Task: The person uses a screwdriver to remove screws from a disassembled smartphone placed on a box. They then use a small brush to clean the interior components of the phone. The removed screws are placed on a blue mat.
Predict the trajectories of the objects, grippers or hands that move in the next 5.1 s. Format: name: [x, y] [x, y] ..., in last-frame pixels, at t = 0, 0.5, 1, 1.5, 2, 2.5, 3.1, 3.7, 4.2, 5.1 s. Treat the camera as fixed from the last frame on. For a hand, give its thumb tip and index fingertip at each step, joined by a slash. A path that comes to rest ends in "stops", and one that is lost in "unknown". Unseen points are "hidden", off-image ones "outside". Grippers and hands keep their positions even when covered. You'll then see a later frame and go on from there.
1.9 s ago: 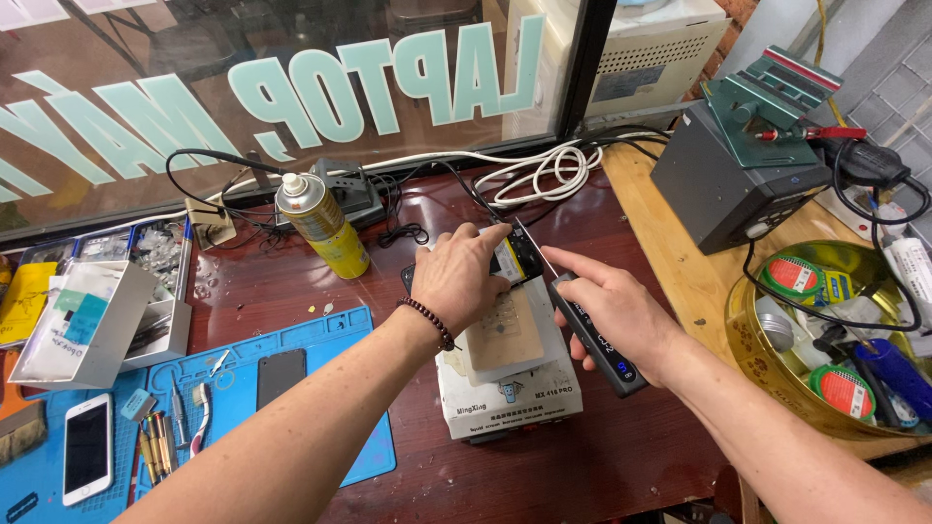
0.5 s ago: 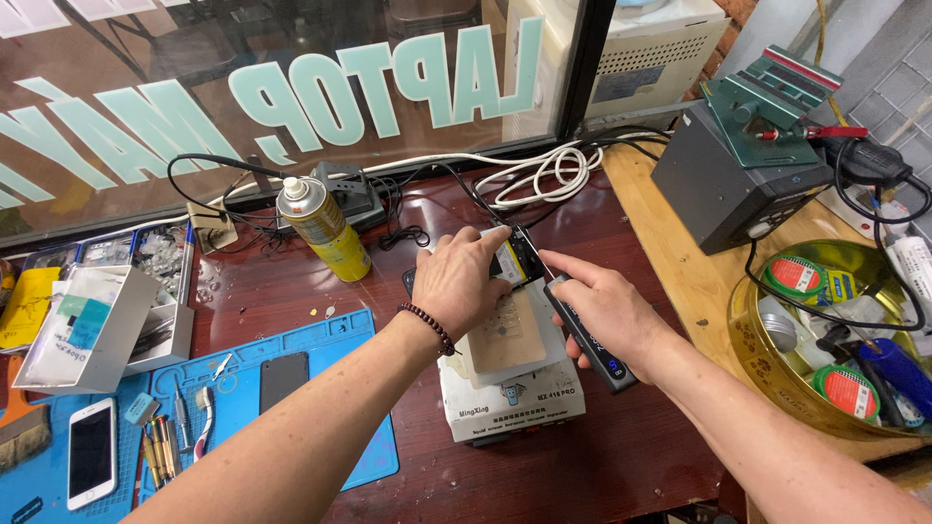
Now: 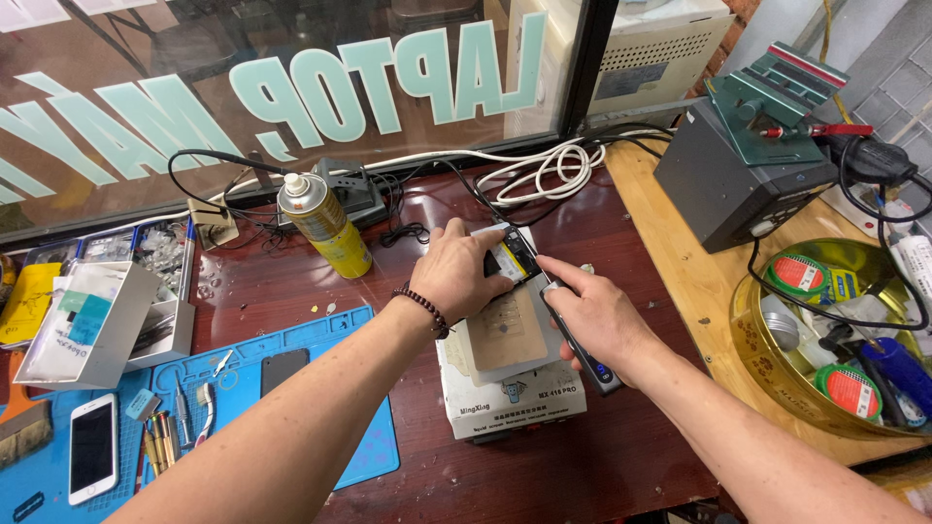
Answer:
opened black smartphone: [507, 263] [500, 267] [505, 265] [506, 265] [505, 265] [505, 265] [506, 265] [507, 263] [459, 288] [459, 288]
black electric screwdriver: [582, 342] [589, 358] [595, 351] [603, 371] [604, 374] [592, 353] [609, 357] [603, 353] [559, 332] [483, 326]
left hand: [506, 288]/[503, 232] [507, 288]/[501, 234] [512, 307]/[500, 239] [508, 304]/[497, 238] [508, 303]/[498, 241] [508, 302]/[498, 241] [508, 303]/[498, 240] [525, 301]/[504, 260] [497, 215]/[505, 217] [374, 207]/[379, 208]
right hand: [549, 294]/[538, 260] [554, 306]/[543, 272] [563, 299]/[555, 267] [564, 318]/[551, 280] [567, 320]/[555, 284] [555, 302]/[543, 271] [577, 305]/[569, 272] [563, 304]/[552, 272] [544, 269]/[515, 238] [447, 303]/[434, 274]

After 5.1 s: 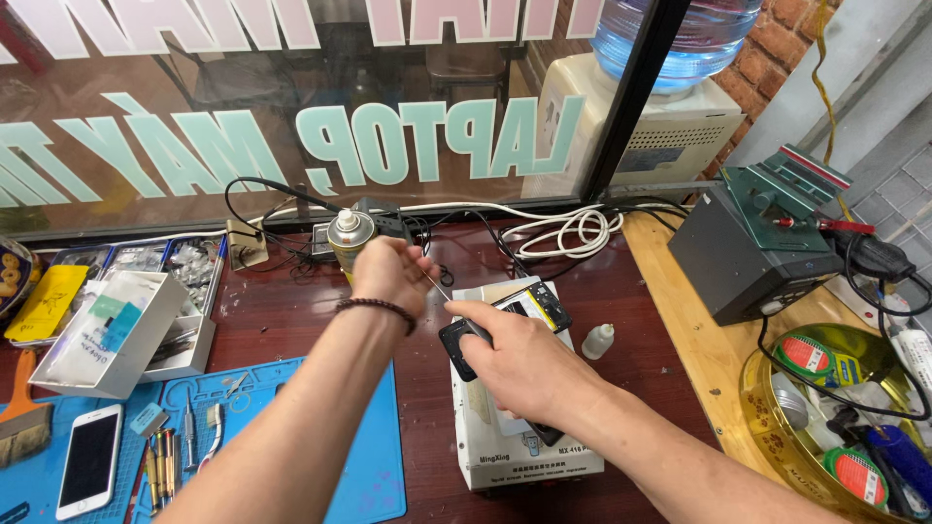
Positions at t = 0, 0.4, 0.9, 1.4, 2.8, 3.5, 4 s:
opened black smartphone: [510, 314] [510, 314] [510, 314] [510, 314] [539, 293] [527, 298] [524, 302]
black electric screwdriver: [502, 371] [592, 388] [598, 391] [606, 392] [626, 350] [567, 415] [571, 405]
left hand: [399, 244]/[404, 246] [359, 312]/[364, 320] [346, 363]/[348, 360] [348, 334]/[349, 338] [469, 263]/[484, 265] [499, 305]/[509, 299] [500, 312]/[508, 300]
right hand: [471, 344]/[458, 314] [546, 335]/[536, 303] [556, 337]/[544, 310] [570, 336]/[564, 307] [593, 323]/[596, 274] [526, 365]/[510, 321] [526, 348]/[513, 317]

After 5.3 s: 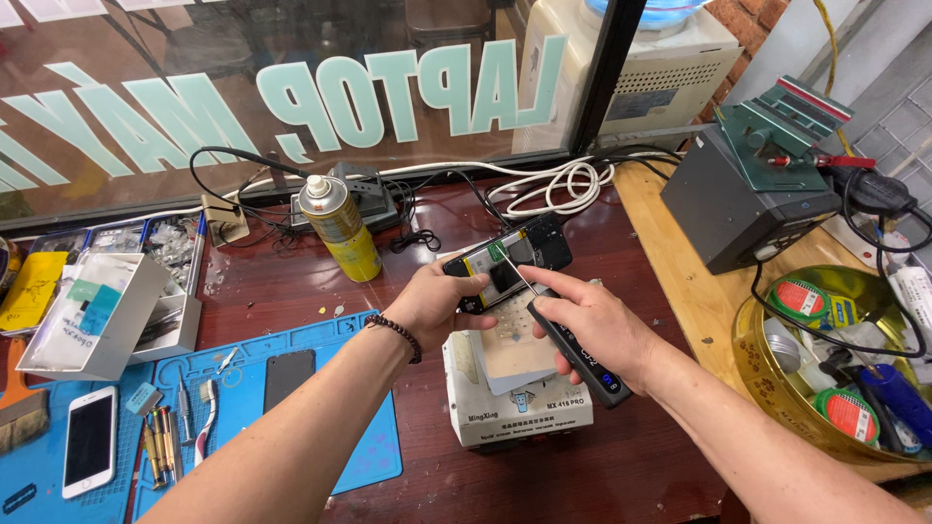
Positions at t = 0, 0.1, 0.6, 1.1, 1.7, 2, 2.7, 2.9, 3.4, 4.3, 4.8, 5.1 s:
black electric screwdriver: [578, 351] [581, 349] [584, 348] [582, 347] [579, 349] [572, 347] [587, 336] [595, 332] stops
right hand: [537, 302]/[521, 271] [540, 300]/[525, 269] [545, 297]/[530, 266] [540, 297]/[528, 267] [537, 297]/[529, 266] [531, 295]/[523, 266] [547, 286]/[539, 258] [557, 281]/[545, 253] [552, 289]/[538, 262] [563, 291]/[543, 263] stops

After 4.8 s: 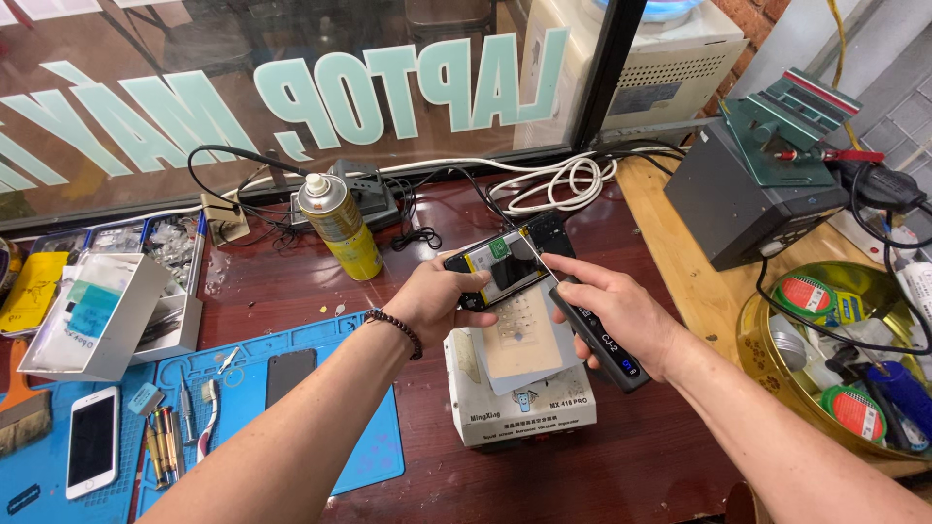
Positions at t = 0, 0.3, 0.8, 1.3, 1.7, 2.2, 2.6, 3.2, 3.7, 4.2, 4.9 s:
opened black smartphone: [508, 261] [508, 260] [508, 260] [507, 262] [507, 261] [505, 261] [503, 256] [475, 285] stops
black electric screwdriver: [600, 336] [599, 336] [606, 329] [615, 321] [615, 321] [598, 325] [629, 326] [600, 351] [595, 348] [602, 330] [629, 365]
left hand: [488, 275]/[498, 263] [489, 274]/[499, 262] [489, 273]/[500, 262] [489, 273]/[499, 260] [488, 273]/[499, 261] [488, 273]/[498, 264] [475, 268]/[483, 267] [446, 297]/[444, 295] [446, 298]/[438, 284] [445, 300]/[438, 290] [439, 300]/[433, 290]
right hand: [562, 286]/[547, 259] [562, 284]/[548, 257] [569, 278]/[555, 252] [588, 271]/[571, 245] [587, 271]/[569, 246] [575, 273]/[564, 246] [613, 272]/[599, 242] [561, 304]/[549, 278] [552, 301]/[544, 276] [556, 287]/[538, 262] [583, 324]/[561, 294]

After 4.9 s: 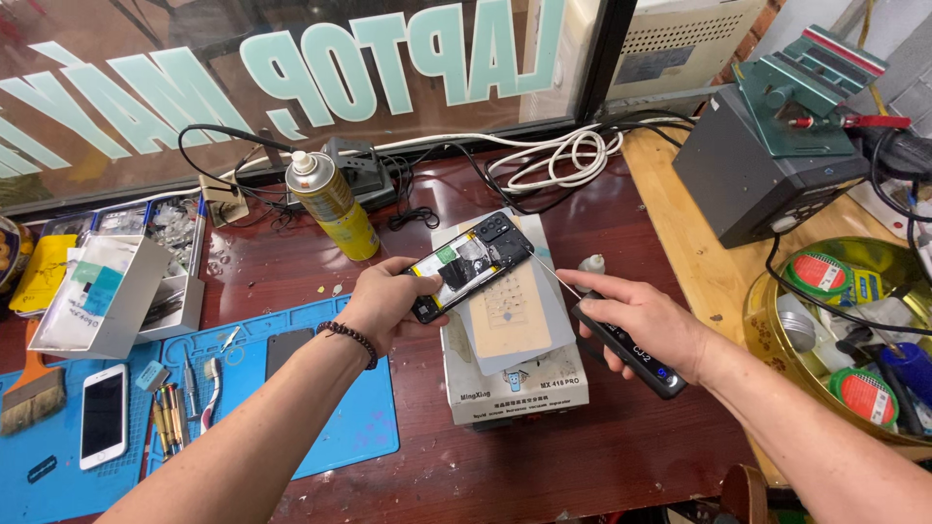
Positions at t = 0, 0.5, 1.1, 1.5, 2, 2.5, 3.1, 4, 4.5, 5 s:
opened black smartphone: [467, 266] [457, 247] [487, 269] stops
black electric screwdriver: [629, 346] [597, 330] [608, 352] [522, 386] [459, 398] [268, 403] [185, 351] [356, 389] [387, 364] [380, 361]
left hand: [438, 281]/[433, 271] [419, 263]/[424, 259] [471, 302]/[456, 296] [440, 228]/[455, 224] [378, 231]/[393, 234] [368, 262]/[376, 254] [388, 246]/[402, 250] [363, 290]/[364, 289] [383, 315]/[384, 312] [225, 388]/[221, 394]
right hand: [582, 304]/[562, 274] [546, 303]/[561, 256] [563, 284]/[556, 259] [477, 292]/[472, 279] [422, 293]/[412, 277] [383, 323]/[384, 301] [379, 312]/[393, 292] [425, 361]/[447, 331] [436, 353]/[460, 307] [456, 334]/[467, 299]

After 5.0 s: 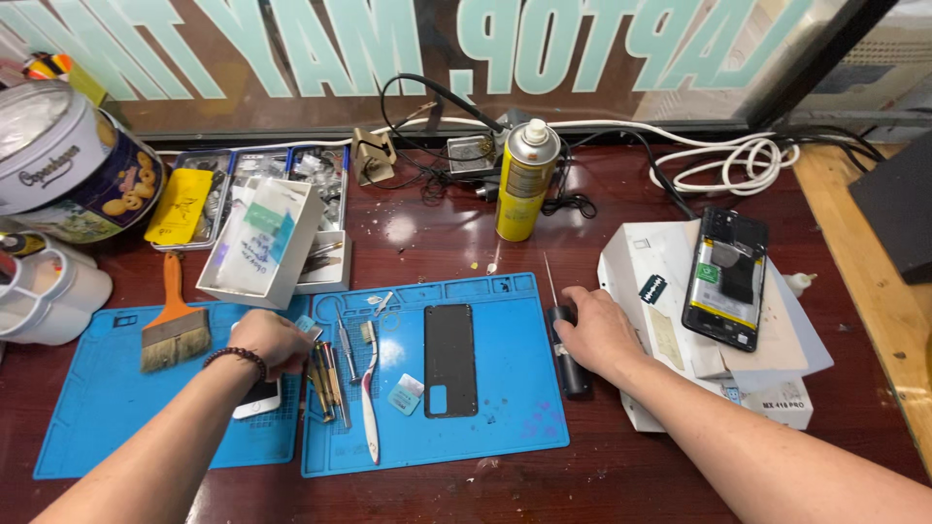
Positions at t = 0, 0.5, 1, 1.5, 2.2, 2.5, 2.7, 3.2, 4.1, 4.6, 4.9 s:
opened black smartphone: [725, 278] [725, 278] [725, 278] [725, 278] [725, 278] [725, 278] [725, 278] [725, 278] [676, 274] [742, 231] [728, 281]
pair of small brass screwdrivers: [329, 378] [332, 386] [372, 294] [468, 264] [489, 307] [515, 322] [497, 319] stops
small brass screwdriver: [317, 387] [317, 387] [317, 387] [317, 387] [315, 351] [315, 343] [398, 318] [548, 249] [702, 276] [722, 279] [716, 292]
translucent white sheet: [772, 327] [772, 327] [772, 327] [772, 327] [772, 327] [772, 327] [772, 327] [772, 327] [681, 313] [690, 295] [673, 318]
left hand: [311, 347]/[305, 352] [344, 357]/[328, 346] [397, 296]/[395, 287] [479, 272]/[455, 227] [332, 370]/[311, 359] [327, 356]/[318, 352] [376, 296]/[385, 308] [501, 258]/[518, 265] [597, 273]/[580, 284] [600, 230]/[592, 243] [636, 277]/[621, 290]
right hand: [560, 326]/[569, 291] [536, 308]/[539, 287] [471, 301]/[465, 277] [478, 293]/[464, 254] [489, 315]/[487, 316] [510, 331]/[513, 329] [504, 324]/[511, 305] [521, 252]/[514, 247] [669, 286]/[670, 295] [687, 285]/[686, 293] [681, 296]/[679, 308]

